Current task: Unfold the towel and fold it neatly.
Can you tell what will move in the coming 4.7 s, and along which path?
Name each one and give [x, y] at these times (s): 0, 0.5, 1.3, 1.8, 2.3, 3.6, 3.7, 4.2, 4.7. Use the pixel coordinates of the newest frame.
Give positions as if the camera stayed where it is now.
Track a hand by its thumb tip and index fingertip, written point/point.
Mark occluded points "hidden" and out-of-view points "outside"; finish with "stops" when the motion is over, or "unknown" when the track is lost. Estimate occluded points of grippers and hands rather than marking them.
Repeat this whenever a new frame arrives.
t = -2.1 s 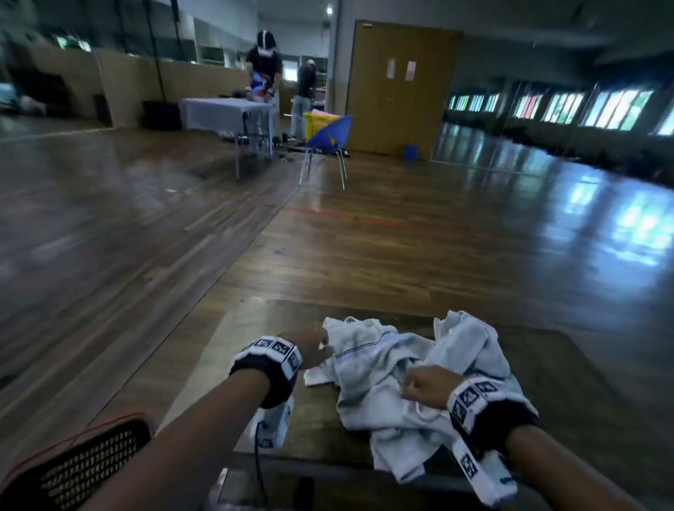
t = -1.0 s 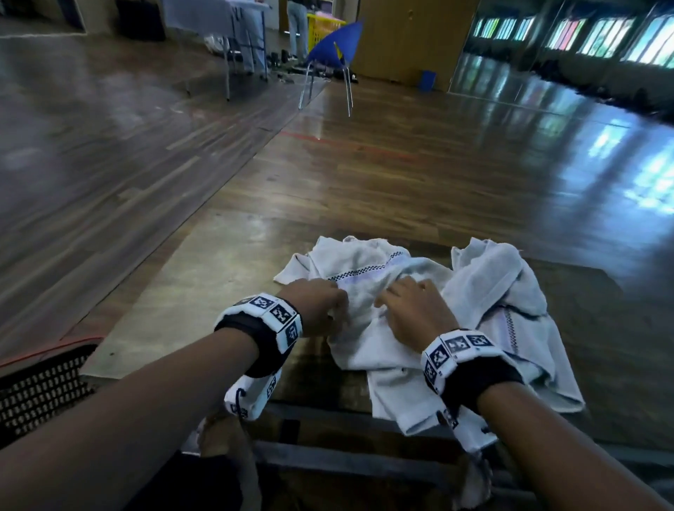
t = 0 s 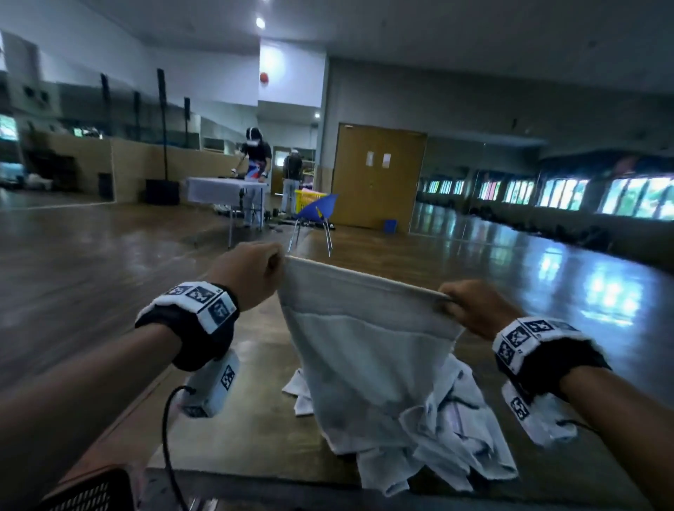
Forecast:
white towel with checkered and purple stripe: [366, 353] [381, 333] [355, 329] [326, 390] [326, 435] [327, 431] [329, 431] [333, 423] [331, 425]
left hand: [280, 264]/[272, 272] [245, 94]/[240, 107] [256, 178]/[257, 180] [260, 270]/[259, 270] [245, 466]/[248, 472] [249, 457]/[250, 453] [256, 445]/[256, 442] [262, 407]/[262, 407] [247, 461]/[256, 459]
right hand: [440, 304]/[442, 311] [563, 140]/[557, 140] [465, 191]/[464, 190] [424, 284]/[420, 280] [403, 496]/[395, 494] [388, 475]/[380, 474] [388, 454]/[380, 455] [399, 413]/[394, 407] [405, 481]/[398, 478]

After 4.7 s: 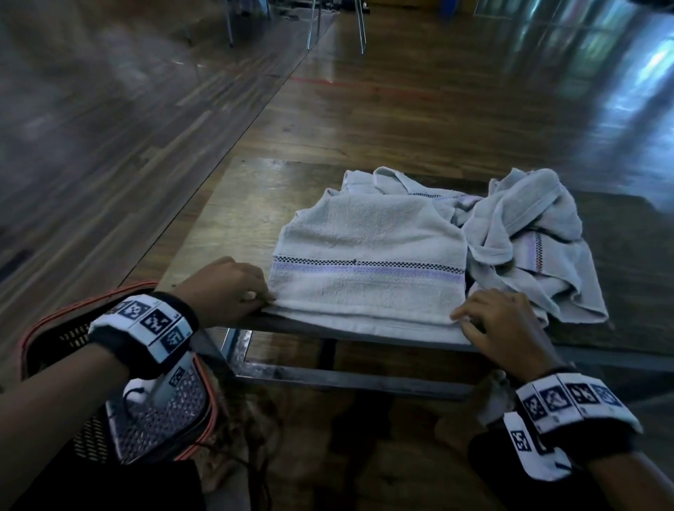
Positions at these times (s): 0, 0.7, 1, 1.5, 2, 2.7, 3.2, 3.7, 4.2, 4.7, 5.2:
white towel with checkered and purple stripe: [371, 263] [371, 264] [372, 263] [385, 267] [396, 324] [360, 306] [370, 281] [372, 279] [367, 286] [365, 290] [359, 303]
left hand: [266, 301]/[277, 298] [270, 314]/[272, 307] [268, 309]/[273, 303] [213, 226]/[223, 207] [212, 136]/[222, 131] [258, 306]/[264, 298] [279, 275]/[280, 271] [264, 263]/[265, 261] [262, 304]/[269, 305] [260, 313]/[271, 303] [236, 258]/[240, 258]
right hand: [463, 327]/[455, 323] [475, 350]/[462, 328] [475, 339]/[467, 325] [613, 273]/[625, 261] [601, 171]/[601, 169] [462, 353]/[458, 343] [458, 296]/[455, 291] [492, 283]/[492, 272] [475, 337]/[470, 327] [471, 339]/[460, 326] [491, 317]/[487, 303]

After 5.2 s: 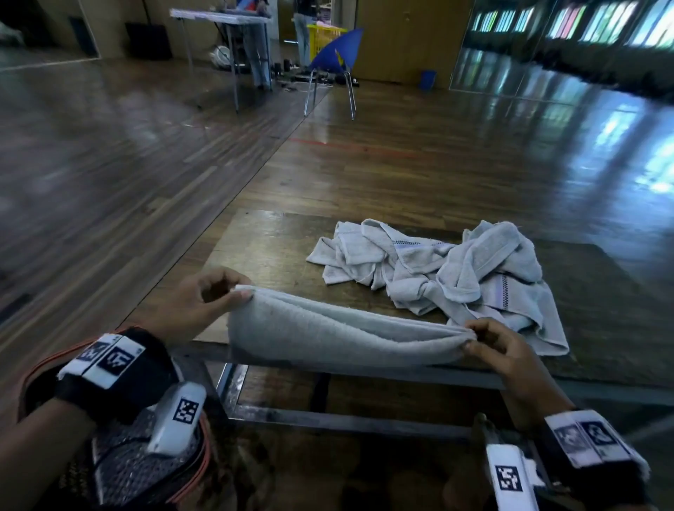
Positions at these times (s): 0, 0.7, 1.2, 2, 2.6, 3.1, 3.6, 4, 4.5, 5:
white towel with checkered and purple stripe: [348, 333] [328, 342] [333, 344] [332, 347] [329, 322] [316, 312] [313, 310] [319, 314] [359, 346] [349, 342]
left hand: [246, 294]/[248, 295] [274, 293]/[282, 276] [292, 306]/[294, 306] [261, 308]/[259, 305] [324, 326]/[328, 315] [312, 332]/[318, 312] [334, 389]/[345, 364] [338, 387]/[341, 377] [379, 373]/[382, 370] [308, 339]/[306, 344]
right hand: [460, 346]/[456, 333] [385, 322]/[386, 297] [370, 311]/[370, 314] [405, 326]/[408, 325] [396, 327]/[401, 324] [381, 330]/[394, 332] [389, 333]/[395, 330] [396, 337]/[402, 339] [466, 371]/[451, 345] [375, 292]/[372, 290]

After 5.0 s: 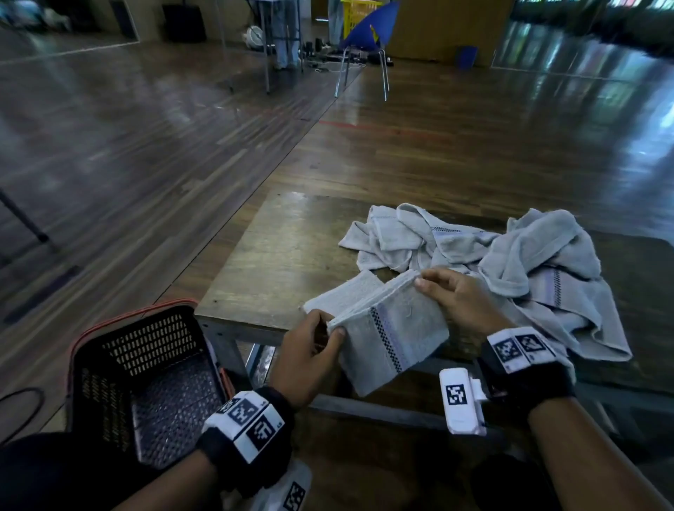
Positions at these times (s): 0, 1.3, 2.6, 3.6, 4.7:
white towel with checkered and purple stripe: [384, 332] [393, 344] [396, 336] [397, 335] [403, 434]
left hand: [343, 326]/[340, 331] [357, 292]/[359, 291] [367, 283]/[367, 286] [360, 297]/[345, 295] [352, 434]/[363, 428]
right hand: [414, 280]/[410, 279] [427, 314]/[424, 293] [432, 291]/[429, 290] [440, 315]/[452, 317] [457, 466]/[442, 442]

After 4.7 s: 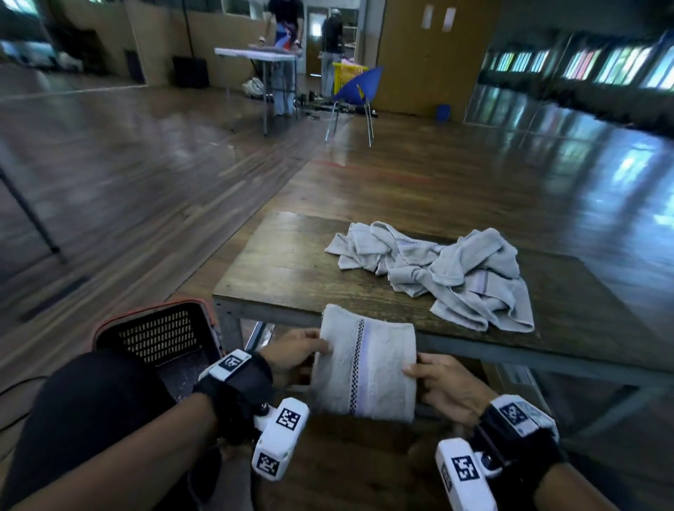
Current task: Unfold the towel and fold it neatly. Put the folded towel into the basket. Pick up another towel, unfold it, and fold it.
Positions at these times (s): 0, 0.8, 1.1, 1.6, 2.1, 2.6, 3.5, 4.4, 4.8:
white towel with checkered and purple stripe: [365, 363] [199, 358] [169, 394] [180, 380] [177, 378] [179, 380] [103, 377] hidden hidden
left hand: [329, 353]/[337, 347] [146, 364]/[152, 359] [120, 398]/[122, 397] [148, 375]/[142, 382] [152, 376]/[139, 365] [165, 376]/[153, 364] [142, 168]/[115, 173] [377, 256]/[370, 253] [415, 263]/[413, 259]
right hand: [398, 373]/[391, 365] [229, 332]/[224, 333] [190, 371]/[184, 375] [194, 362]/[195, 361] [184, 365]/[189, 345] [178, 373]/[183, 354] [220, 179]/[236, 187] [422, 260]/[421, 263] [425, 263]/[424, 256]

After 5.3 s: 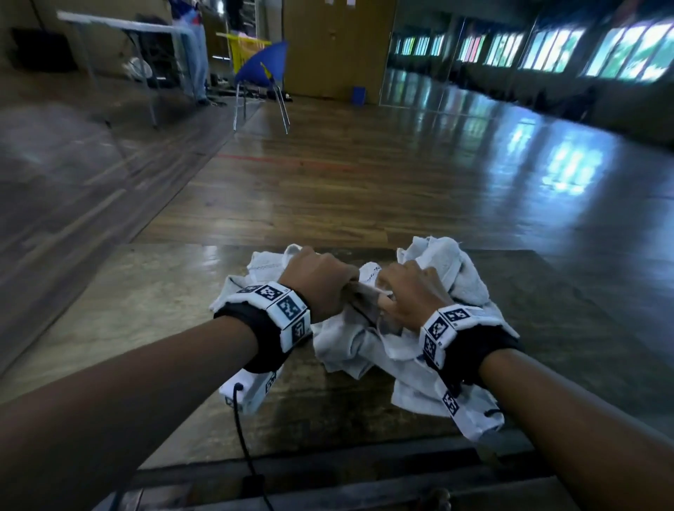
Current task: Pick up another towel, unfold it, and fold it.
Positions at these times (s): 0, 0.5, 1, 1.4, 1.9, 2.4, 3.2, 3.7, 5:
white towel with checkered and purple stripe: [366, 321] [340, 281] [300, 201] hidden hidden [80, 170] [223, 406] [232, 377] [222, 379]
left hand: [352, 284]/[346, 285] [263, 135]/[275, 147] outside unknown
right hand: [378, 292]/[377, 285] [379, 234]/[376, 242] outside unknown

